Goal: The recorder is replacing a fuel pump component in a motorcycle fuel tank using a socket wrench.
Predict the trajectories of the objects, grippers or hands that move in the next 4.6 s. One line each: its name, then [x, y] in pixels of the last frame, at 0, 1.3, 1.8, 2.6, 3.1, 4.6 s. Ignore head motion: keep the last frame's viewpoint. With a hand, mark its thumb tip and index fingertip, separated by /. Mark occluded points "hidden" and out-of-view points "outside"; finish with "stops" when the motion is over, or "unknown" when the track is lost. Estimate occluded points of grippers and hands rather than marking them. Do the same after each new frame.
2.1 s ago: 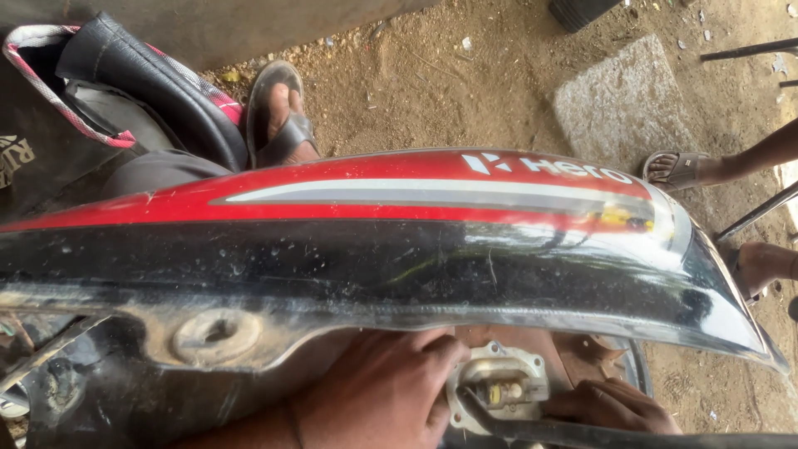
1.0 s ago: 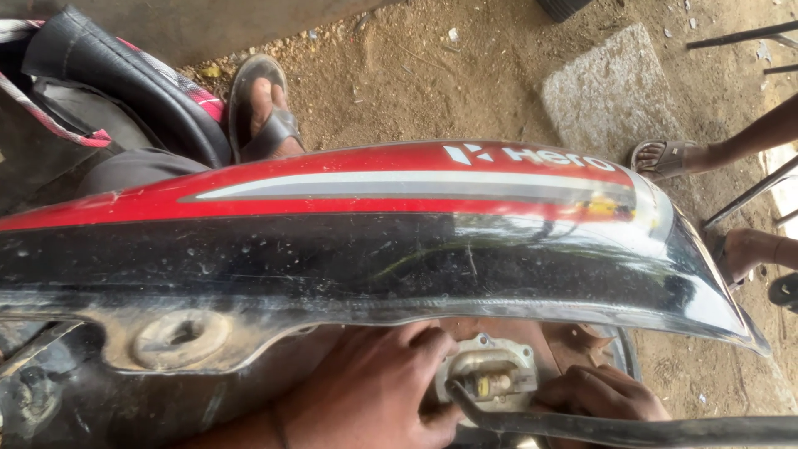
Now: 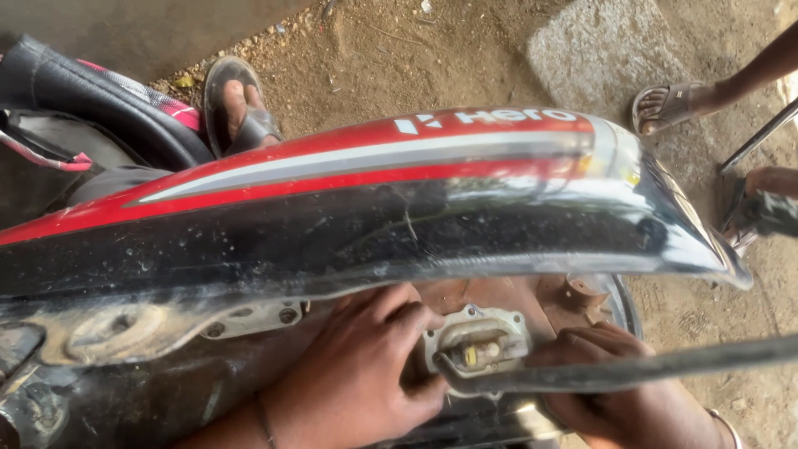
red and black Hero fuel tank: [362, 256] [359, 254] [355, 256] [356, 250] [353, 250] [342, 273]
left hand: [442, 394]/[426, 333] [437, 390]/[421, 337] [441, 392]/[419, 332] [438, 390]/[423, 329] [439, 391]/[422, 325] [415, 359]/[433, 329]
right hand: [536, 394]/[539, 379] [542, 387]/[533, 370] [536, 387]/[532, 351] [531, 373]/[518, 324] [529, 382]/[530, 358] [516, 301]/[501, 292]

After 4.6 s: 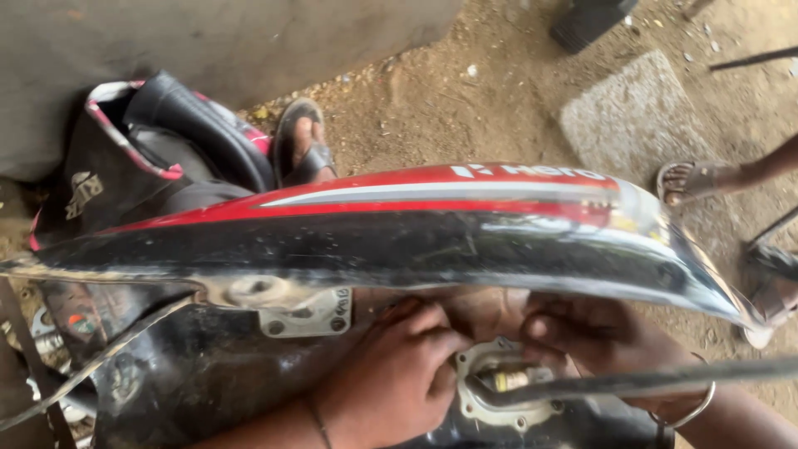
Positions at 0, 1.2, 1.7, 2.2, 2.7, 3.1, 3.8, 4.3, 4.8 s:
white fuel pump with black hose: [507, 384] [506, 400] [509, 401] [508, 392] [508, 385] [505, 382] stops
left hand: [449, 371]/[466, 347] [443, 345]/[450, 318] [455, 372]/[466, 299] [469, 375]/[465, 364] [455, 369]/[459, 357] [463, 370]/[460, 351] [466, 366]/[448, 348] [460, 365]/[457, 338] [453, 368]/[459, 359]
right hand: [543, 331]/[528, 322] [480, 376]/[472, 365] [484, 376]/[475, 369] [485, 367]/[483, 347] [569, 334]/[550, 323] [544, 355]/[533, 345] [518, 352]/[504, 335] [515, 347]/[500, 333] [508, 345]/[500, 330]

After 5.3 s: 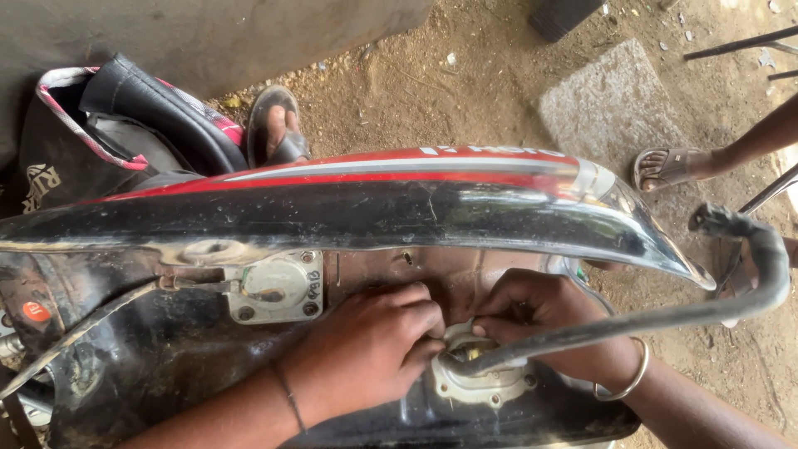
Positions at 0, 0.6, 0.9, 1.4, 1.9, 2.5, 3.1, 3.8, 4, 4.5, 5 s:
red and black Hero fuel tank: [362, 272] [364, 271] [364, 271] [360, 271] [363, 275] [362, 275] [362, 273] [360, 260] [351, 254] [371, 246] [363, 251]
left hand: [436, 352]/[426, 346] [436, 360]/[438, 344] [439, 351]/[432, 337] [436, 354]/[438, 336] [433, 357]/[441, 344] [436, 354]/[441, 340] [434, 355]/[435, 342] [463, 327]/[457, 312] [470, 319]/[468, 307] [472, 330]/[486, 321] [456, 317]/[486, 316]
right hand: [481, 330]/[483, 323] [474, 330]/[474, 314] [481, 332]/[478, 322] [481, 330]/[471, 309] [475, 334]/[485, 326] [485, 333]/[476, 323] [477, 332]/[480, 323] [501, 323]/[491, 313] [516, 309]/[503, 300] [526, 296]/[512, 282] [541, 300]/[524, 307]

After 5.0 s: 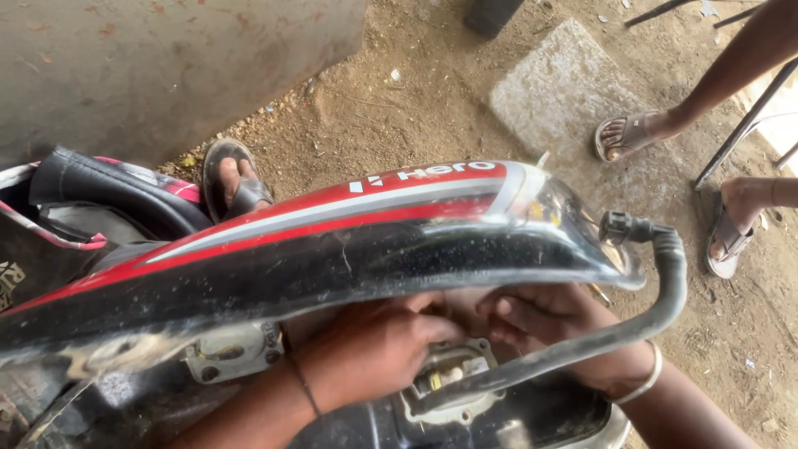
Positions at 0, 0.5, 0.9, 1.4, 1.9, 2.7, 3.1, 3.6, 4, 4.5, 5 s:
left hand: [426, 348]/[456, 341] [431, 349]/[438, 342] [428, 349]/[435, 338] [443, 366]/[426, 350] [443, 361]/[437, 343] [437, 352]/[442, 354] [447, 354]/[429, 342] [427, 345]/[452, 337] [434, 341]/[451, 326] stops
right hand: [503, 317]/[491, 326] [497, 358]/[483, 348] [500, 354]/[493, 340] [501, 363]/[487, 352] [488, 355]/[497, 349] [491, 361]/[493, 346] [494, 359]/[484, 345] [545, 341]/[527, 321] [532, 372]/[522, 368] [507, 418]/[483, 400] [473, 429]/[469, 407]

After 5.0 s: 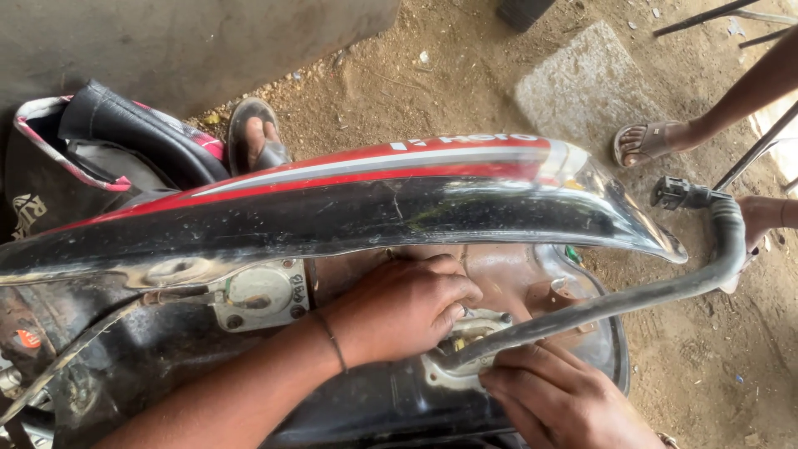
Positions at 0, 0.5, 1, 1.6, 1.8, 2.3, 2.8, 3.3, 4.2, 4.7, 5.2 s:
left hand: [459, 315]/[474, 302] [464, 320]/[475, 307] [469, 334]/[468, 316] [467, 334]/[482, 319] [469, 335]/[483, 320] [468, 332]/[481, 319] [468, 333]/[481, 320] [470, 333]/[483, 319] [470, 321]/[483, 312] stops
right hand: [496, 401]/[494, 379] [492, 400]/[488, 378] [482, 395]/[497, 382] [481, 403]/[486, 378] [493, 397]/[489, 377] [480, 390]/[502, 381] [482, 401]/[492, 369] [481, 395]/[496, 383] [490, 389]/[490, 375] [489, 386]/[487, 370] [480, 389]/[496, 379]

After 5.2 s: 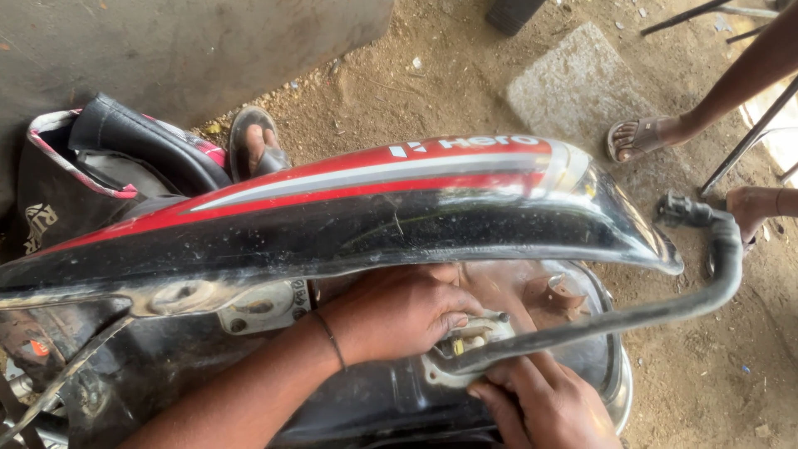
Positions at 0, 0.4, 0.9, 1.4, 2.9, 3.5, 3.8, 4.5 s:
red and black Hero fuel tank: [353, 274] [356, 275] [359, 276] [328, 287] [334, 282] [342, 282] [339, 283] [355, 267]
left hand: [461, 328]/[478, 318] [462, 324]/[476, 314] [463, 326]/[478, 312] [455, 340]/[472, 329] [447, 416]/[484, 334] [398, 444]/[490, 333] [413, 404]/[468, 340] [422, 371]/[467, 332]
right hand: [477, 394]/[493, 384] [477, 406]/[499, 378] [473, 404]/[505, 387] [596, 410]/[597, 398] [499, 387]/[496, 374] [467, 375]/[461, 361] [450, 379]/[445, 362] [439, 380]/[449, 357]

